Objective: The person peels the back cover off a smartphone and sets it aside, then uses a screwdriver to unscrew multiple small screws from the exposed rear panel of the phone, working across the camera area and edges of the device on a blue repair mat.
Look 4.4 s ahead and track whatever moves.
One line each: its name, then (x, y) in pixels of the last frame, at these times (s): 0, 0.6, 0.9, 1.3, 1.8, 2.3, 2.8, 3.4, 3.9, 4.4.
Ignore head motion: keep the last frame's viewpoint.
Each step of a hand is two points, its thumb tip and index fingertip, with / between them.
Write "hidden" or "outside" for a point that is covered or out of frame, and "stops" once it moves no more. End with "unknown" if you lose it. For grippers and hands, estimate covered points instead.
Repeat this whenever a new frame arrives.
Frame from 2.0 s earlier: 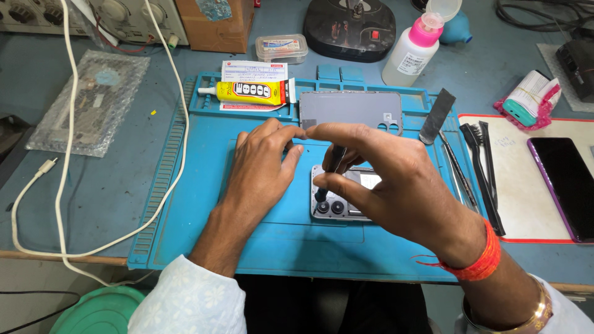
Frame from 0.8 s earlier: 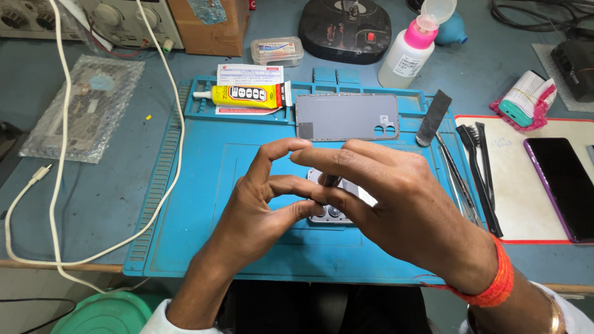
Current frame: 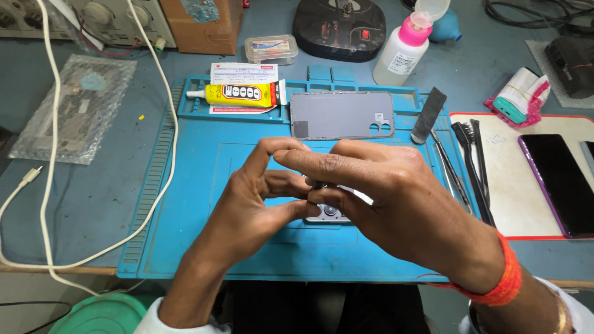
black precision screwdriver: (316, 184) (325, 182) (309, 206) (311, 196) (318, 190) (319, 193) (321, 188) (337, 174) (352, 182) (352, 180)
left hand: (314, 207)/(305, 154) (317, 212)/(311, 165) (318, 217)/(291, 170) (317, 222)/(309, 153) (323, 222)/(311, 149) (322, 223)/(316, 161) (317, 220)/(306, 177) (304, 216)/(301, 207) (291, 178)/(281, 173) (282, 160)/(280, 155)
right hand: (317, 203)/(281, 154) (316, 199)/(290, 156) (312, 218)/(270, 180) (313, 207)/(277, 171) (315, 202)/(283, 162) (321, 203)/(290, 170) (321, 205)/(291, 161) (335, 191)/(318, 141) (349, 194)/(336, 145) (349, 194)/(336, 146)

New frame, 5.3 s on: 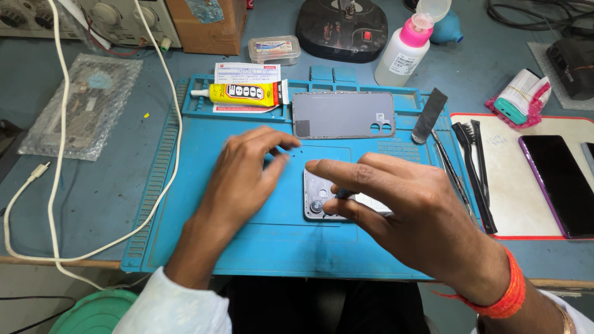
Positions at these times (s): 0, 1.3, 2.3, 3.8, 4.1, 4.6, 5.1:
black precision screwdriver: (344, 193) (342, 197) (332, 204) (344, 198) (342, 195) (353, 193) (370, 155)
left hand: (287, 161)/(297, 146) (339, 217)/(326, 169) (350, 221)/(325, 158) (335, 219)/(336, 171) (346, 227)/(338, 178) (323, 231)/(322, 204) (308, 194)/(305, 183)
right hand: (330, 212)/(311, 163) (333, 213)/(308, 168) (338, 218)/(304, 180) (342, 219)/(314, 169) (343, 211)/(315, 162) (353, 213)/(326, 166) (366, 164)/(368, 113)

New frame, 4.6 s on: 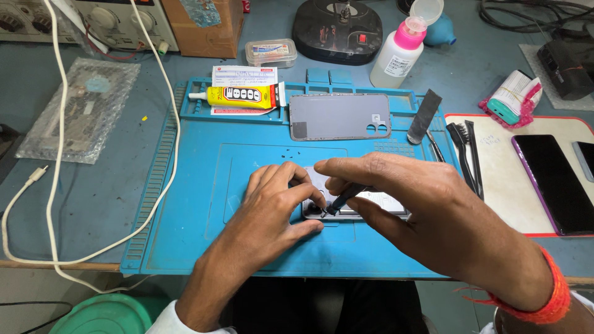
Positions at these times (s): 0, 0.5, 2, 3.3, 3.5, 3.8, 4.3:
black precision screwdriver: (350, 193) (366, 155) (357, 133) (347, 125) stops
left hand: (321, 231)/(319, 204) (306, 195)/(302, 184) (304, 153)/(305, 141) (352, 149)/(331, 106) (353, 153)/(336, 110) (343, 161)/(336, 108) (355, 156)/(329, 108)
right hand: (350, 213)/(323, 167) (363, 165)/(364, 114) (344, 139)/(351, 96) (337, 130)/(328, 89) (337, 133)/(330, 96) (339, 144)/(322, 98) (340, 143)/(325, 97)

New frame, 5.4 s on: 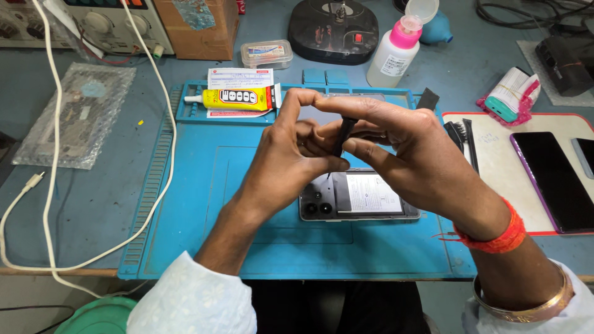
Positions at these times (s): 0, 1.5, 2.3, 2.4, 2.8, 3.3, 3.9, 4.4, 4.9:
black precision screwdriver: (343, 135) (349, 135) (375, 126) (374, 128) (398, 131) (406, 137) (346, 145) stops
opened smartphone with exposed battery: (359, 194) (359, 194) (359, 194) (359, 194) (359, 194) (359, 197) (371, 198) stops
left hand: (345, 162)/(325, 107) (335, 182)/(337, 134) (296, 162)/(298, 155) (295, 158)/(298, 151) (342, 224)/(342, 147) (332, 240)/(338, 153) (335, 235)/(334, 149) (335, 236)/(330, 148) (338, 207)/(326, 133)
right hand: (344, 150)/(320, 103) (344, 150)/(338, 92) (370, 130)/(386, 74) (369, 133)/(384, 79) (391, 132)/(418, 78) (400, 136)/(426, 85) (338, 151)/(348, 99) (337, 151)/(346, 99) (332, 152)/(339, 104)

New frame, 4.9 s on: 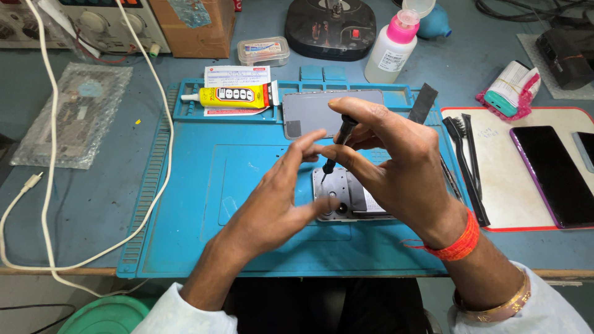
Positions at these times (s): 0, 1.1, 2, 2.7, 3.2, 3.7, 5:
left hand: (337, 204)/(324, 130) (328, 170)/(324, 116) (346, 164)/(323, 112) (330, 172)/(326, 116) (333, 172)/(328, 116) (332, 173)/(330, 121) (319, 188)/(318, 178)
right hand: (330, 148)/(336, 101) (327, 155)/(313, 107) (329, 152)/(315, 102) (334, 151)/(320, 99) (336, 148)/(324, 96) (333, 157)/(323, 93) (339, 147)/(342, 84)

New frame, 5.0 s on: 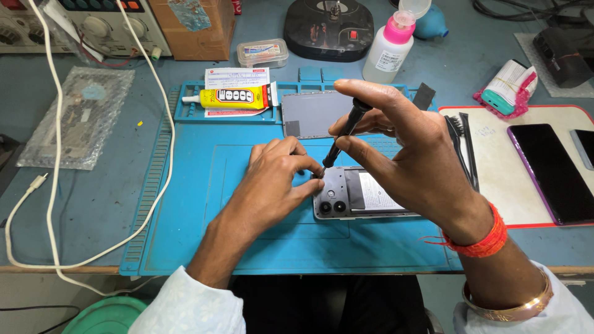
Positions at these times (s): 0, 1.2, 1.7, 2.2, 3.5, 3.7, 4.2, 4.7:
black precision screwdriver: (345, 133) (361, 128) (355, 138) (339, 154) (329, 157) (329, 158) (326, 159) (322, 163)
left hand: (320, 188)/(318, 178) (318, 185)/(307, 183) (318, 180)/(309, 174) (293, 161)/(285, 154) (293, 162)/(285, 157) (294, 162)/(285, 156) (293, 162)/(286, 158) (283, 151)/(285, 141)
right hand: (338, 146)/(340, 84) (354, 137)/(364, 76) (349, 149)/(357, 89) (332, 166)/(333, 109) (319, 169)/(316, 115) (317, 170)/(317, 117) (315, 172)/(307, 119) (315, 174)/(297, 127)

